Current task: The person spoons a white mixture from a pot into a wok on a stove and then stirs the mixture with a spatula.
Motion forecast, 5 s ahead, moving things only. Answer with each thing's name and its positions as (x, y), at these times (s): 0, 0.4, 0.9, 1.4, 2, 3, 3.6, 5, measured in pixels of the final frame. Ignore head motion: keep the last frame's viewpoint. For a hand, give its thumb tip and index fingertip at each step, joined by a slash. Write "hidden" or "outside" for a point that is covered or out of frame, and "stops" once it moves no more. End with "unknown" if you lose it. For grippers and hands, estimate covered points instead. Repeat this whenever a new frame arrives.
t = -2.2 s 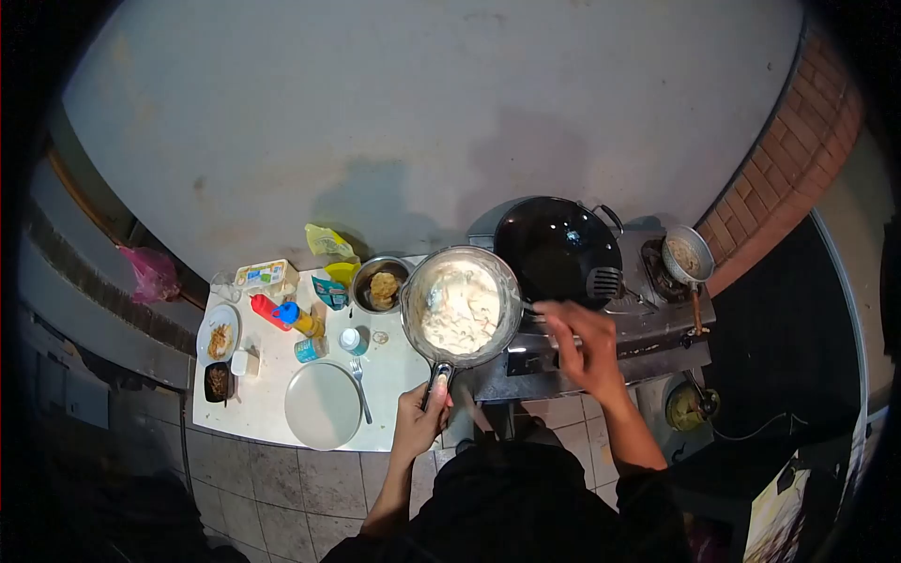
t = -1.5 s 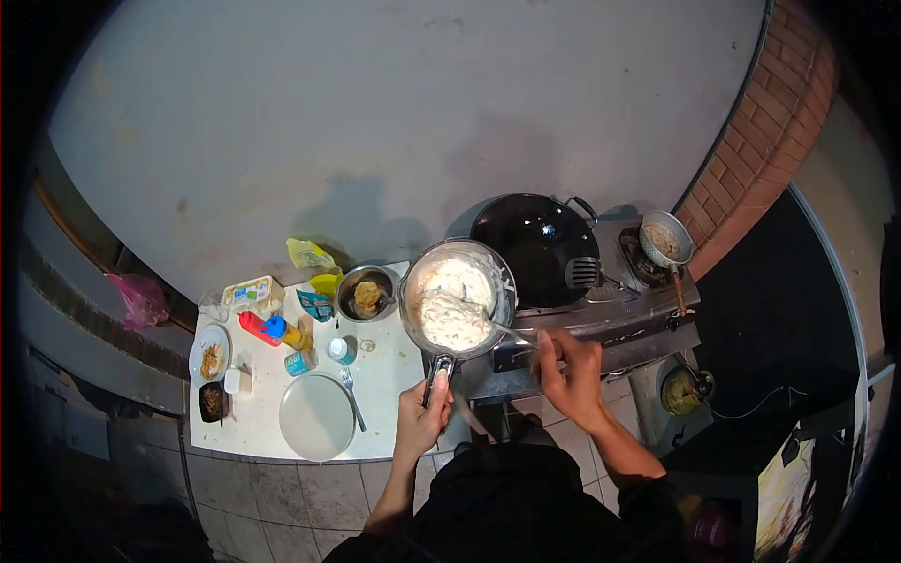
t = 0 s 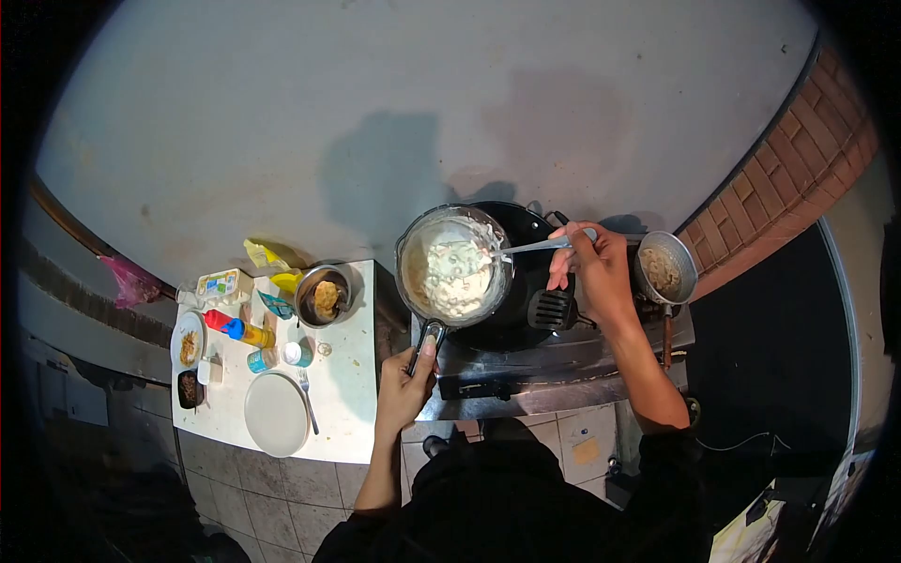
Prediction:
small steel saucepan of white batter: (453, 266) (491, 255) (482, 235) (457, 235) (461, 243) (498, 239) (493, 240) (464, 230)
metal spoon: (515, 249) (551, 233) (573, 211) (552, 240) (559, 225) (538, 253) (542, 229) (552, 239)
left hand: (432, 343)/(433, 376) (472, 323)/(468, 357) (475, 290)/(473, 324) (450, 290)/(453, 325) (454, 301)/(458, 333) (489, 293)/(485, 328) (485, 290)/(484, 325) (457, 289)/(460, 320)
right hand: (574, 225)/(554, 237) (600, 217)/(583, 227) (624, 202)/(609, 211) (573, 244)/(571, 242) (582, 240)/(581, 235) (560, 248)/(551, 253) (581, 218)/(566, 226) (571, 249)/(570, 245)

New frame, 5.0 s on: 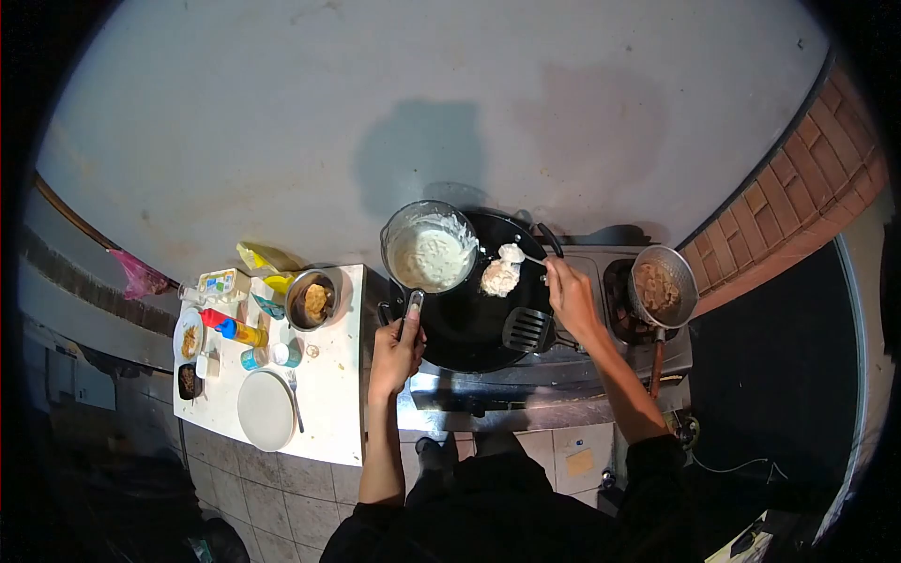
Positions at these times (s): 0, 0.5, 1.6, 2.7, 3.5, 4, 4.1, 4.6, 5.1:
small steel saucepan of white batter: (429, 248) (440, 256) (415, 313) (327, 412) (316, 411) stops
metal spoon: (527, 258) (542, 233) (450, 340) (334, 420) stops
black slotted spatula with metal handle: (528, 331) (528, 331) (528, 331) (528, 331) (528, 331) (531, 326) (532, 331) (540, 180) (512, 185)
left hand: (417, 310)/(421, 342) (426, 312)/(428, 345) (375, 391)/(381, 420) (332, 451)/(348, 464) (285, 420)/(292, 424) (382, 330)/(383, 334) (385, 326)/(381, 329) (387, 321)/(389, 328) (382, 321)/(376, 325)
right hand: (549, 269)/(548, 263) (599, 246)/(583, 245) (487, 343)/(488, 337) (355, 448)/(359, 423) (566, 385)/(565, 371) (590, 359)/(593, 349) (595, 363)/(597, 355) (568, 246)/(575, 251) (545, 246)/(555, 250)

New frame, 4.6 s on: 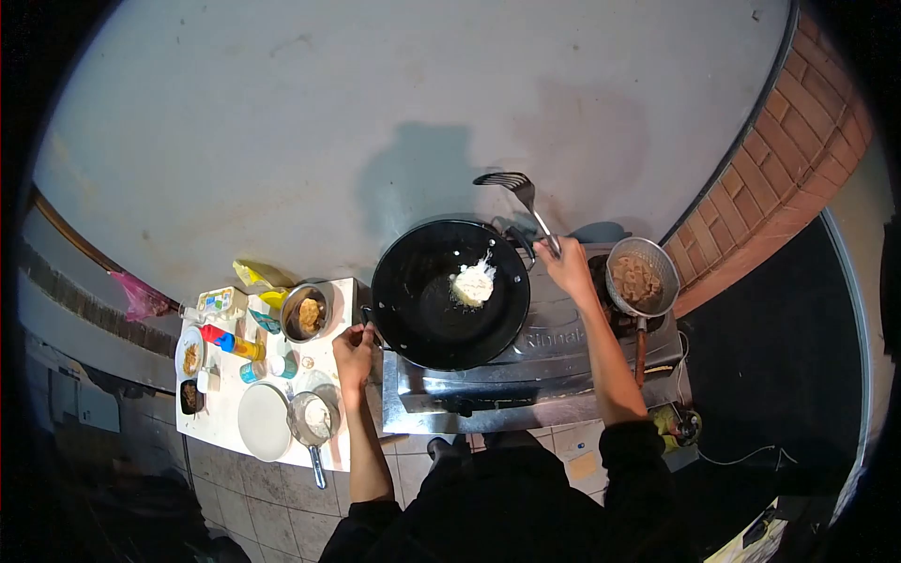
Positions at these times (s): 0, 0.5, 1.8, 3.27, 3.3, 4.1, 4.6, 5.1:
black slotted spatula with metal handle: (508, 183) (485, 191) (483, 193) (470, 203) stops
left hand: (370, 324)/(373, 331) (365, 324)/(361, 328) (354, 317)/(354, 322) stops
right hand: (538, 242)/(546, 248) (519, 246)/(530, 249) (517, 254)/(527, 256) stops

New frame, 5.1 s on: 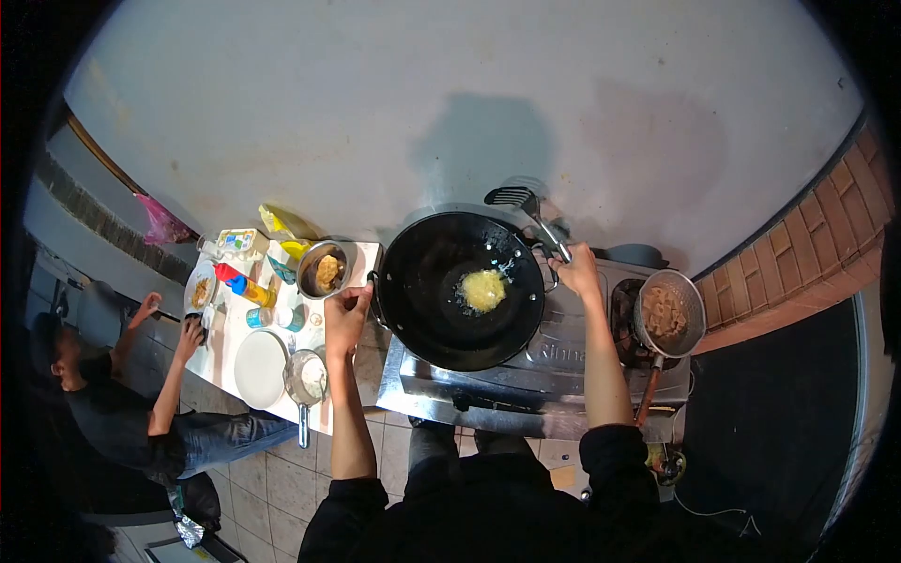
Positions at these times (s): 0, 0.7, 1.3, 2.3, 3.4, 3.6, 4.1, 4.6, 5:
black slotted spatula with metal handle: (514, 198) (513, 199) (504, 217) (520, 295) (503, 301) (502, 302) (503, 309) (497, 318) (494, 321)
right hand: (551, 261)/(560, 260) (551, 261)/(560, 260) (571, 276)/(570, 256) (528, 250)/(537, 248) (503, 269)/(512, 262) (505, 272)/(517, 263) (501, 286)/(519, 276) (496, 296)/(515, 282) (493, 298)/(520, 298)

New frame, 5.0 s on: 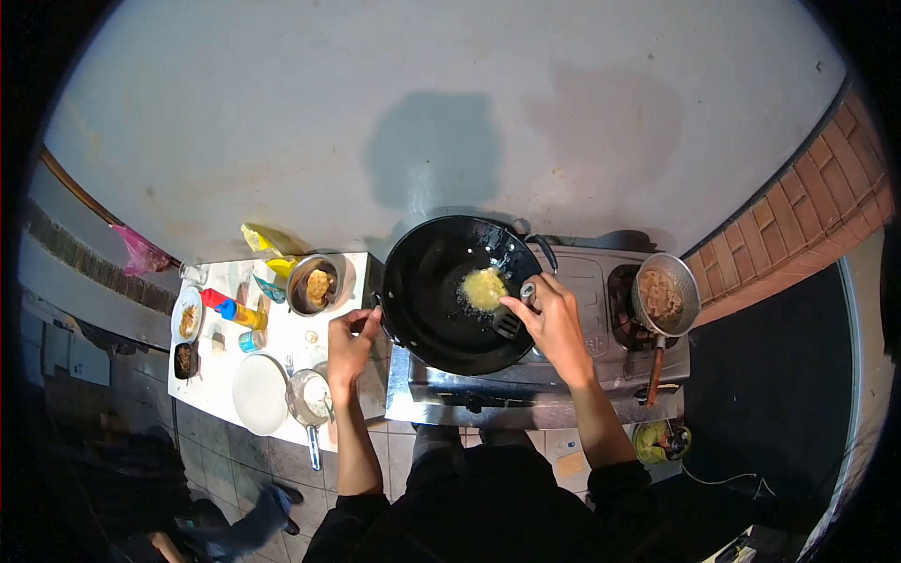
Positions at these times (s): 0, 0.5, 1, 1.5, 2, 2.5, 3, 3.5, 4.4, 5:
black slotted spatula with metal handle: (508, 322) (522, 308) (512, 273) (501, 273) (501, 268) (503, 262) (502, 268) (503, 269) (506, 264) (501, 261)
right hand: (506, 300)/(531, 296) (525, 285)/(555, 285) (516, 246)/(525, 242) (492, 229)/(501, 225) (490, 231)/(501, 228) (494, 231)/(503, 227) (496, 232)/(504, 231) (499, 235)/(504, 228) (496, 220)/(506, 221) (500, 212)/(504, 213)

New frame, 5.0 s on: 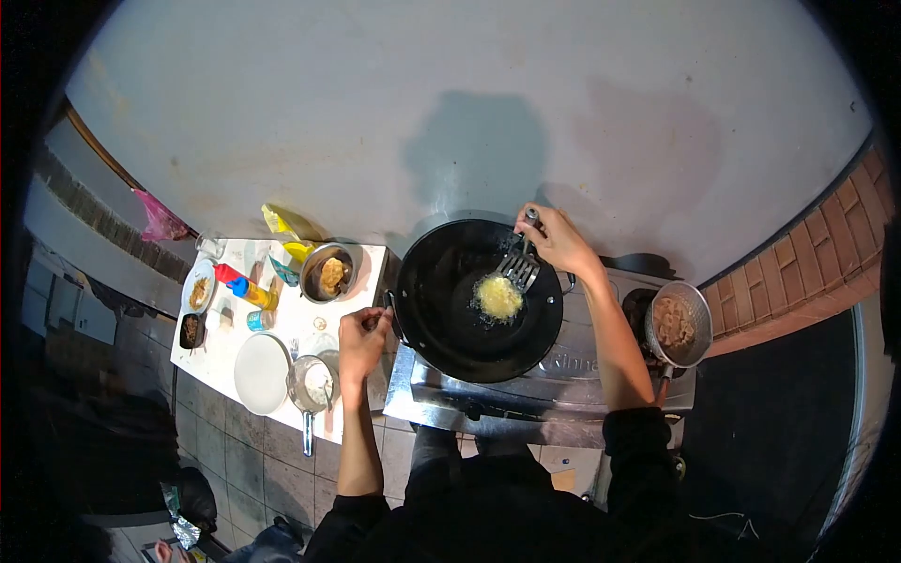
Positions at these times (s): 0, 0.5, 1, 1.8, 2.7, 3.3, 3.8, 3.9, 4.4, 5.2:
black slotted spatula with metal handle: (518, 272) (514, 272) (513, 277) (525, 270) (527, 288) (529, 280) (537, 281) (537, 282) (539, 286) (533, 292)
left hand: (390, 312)/(387, 316) (389, 312)/(386, 316) (390, 311)/(386, 316) (389, 312)/(386, 317) (389, 315)/(385, 318) (391, 320)/(387, 324) (394, 327)/(394, 331) (398, 329)/(396, 332) (399, 330)/(399, 330) (397, 321)/(396, 324)
right hand: (522, 222)/(526, 224) (517, 220)/(521, 223) (519, 224)/(519, 227) (515, 234)/(523, 232) (543, 245)/(550, 248) (552, 253)/(563, 253) (550, 253)/(560, 250) (545, 255)/(557, 251) (554, 256)/(566, 255) (538, 259)/(546, 252)

